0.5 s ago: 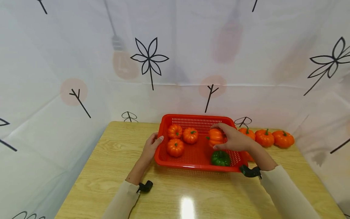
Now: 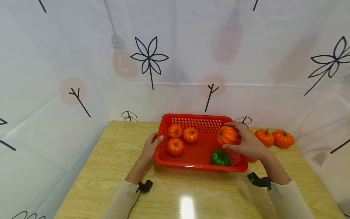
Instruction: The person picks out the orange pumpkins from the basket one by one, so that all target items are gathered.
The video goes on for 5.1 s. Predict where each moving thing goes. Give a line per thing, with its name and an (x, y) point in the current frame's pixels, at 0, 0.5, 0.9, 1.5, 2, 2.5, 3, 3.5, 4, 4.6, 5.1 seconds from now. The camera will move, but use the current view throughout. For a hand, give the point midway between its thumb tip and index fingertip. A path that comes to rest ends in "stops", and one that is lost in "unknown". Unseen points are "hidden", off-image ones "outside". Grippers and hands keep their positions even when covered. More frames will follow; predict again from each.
small orange pumpkin: (227, 136) (237, 141) (244, 144) (255, 147) (265, 149) (274, 149) (275, 153) (272, 154) stops
right hand: (230, 136) (241, 141) (248, 144) (258, 146) (268, 148) (277, 147) (278, 151) (277, 152) (276, 151) (268, 144) (246, 143)

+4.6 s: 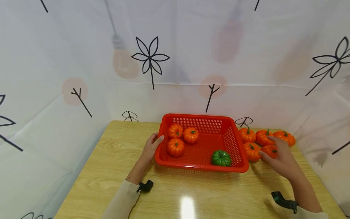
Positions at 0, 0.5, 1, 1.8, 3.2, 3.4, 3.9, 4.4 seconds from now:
right hand: (269, 145) (246, 144) (225, 142) (197, 141) (184, 146) (184, 148) (182, 149) (180, 154)

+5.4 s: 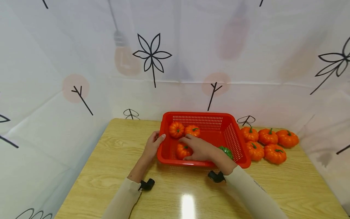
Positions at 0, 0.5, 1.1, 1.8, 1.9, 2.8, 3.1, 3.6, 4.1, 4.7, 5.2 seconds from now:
small orange pumpkin: (184, 151) (189, 148) (200, 145) (218, 143) (221, 142) (245, 140) (252, 139) (267, 140) (275, 141) (283, 143) (292, 145)
right hand: (186, 151) (190, 149) (201, 147) (221, 144) (225, 143) (249, 143) (258, 141) (270, 141) (281, 142) (288, 142) (298, 142)

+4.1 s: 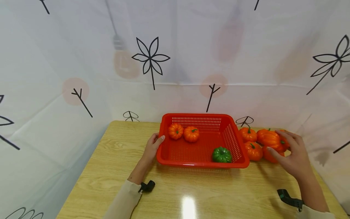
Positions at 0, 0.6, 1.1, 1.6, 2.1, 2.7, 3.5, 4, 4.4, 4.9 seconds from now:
small orange pumpkin: (273, 141) (281, 143) (290, 144) (296, 145) (299, 150) (295, 153) (292, 154) stops
right hand: (278, 142) (286, 142) (295, 141) (303, 143) (303, 148) (298, 150) (300, 149) (301, 149) (305, 146) (280, 137)

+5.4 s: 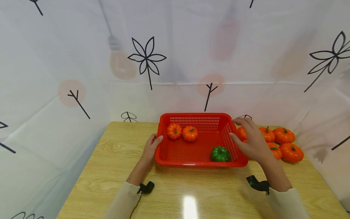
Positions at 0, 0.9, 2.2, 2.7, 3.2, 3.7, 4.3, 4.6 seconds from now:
small orange pumpkin: (174, 131) (174, 131) (173, 136) (173, 136) (174, 132) (177, 133) (187, 144) (193, 148)
right hand: (236, 129) (197, 127) (176, 135) (176, 137) (178, 133) (180, 135) (190, 145) (197, 148)

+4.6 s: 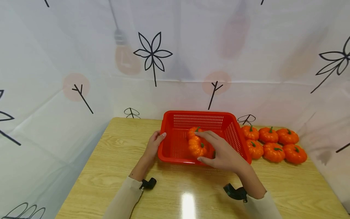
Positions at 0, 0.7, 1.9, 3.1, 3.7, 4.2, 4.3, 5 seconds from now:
small orange pumpkin: (198, 147) (219, 149) (243, 158) (265, 162) (259, 168) stops
right hand: (201, 147) (222, 149) (247, 158) (267, 161) (261, 169) (261, 168) (262, 168) (250, 148)

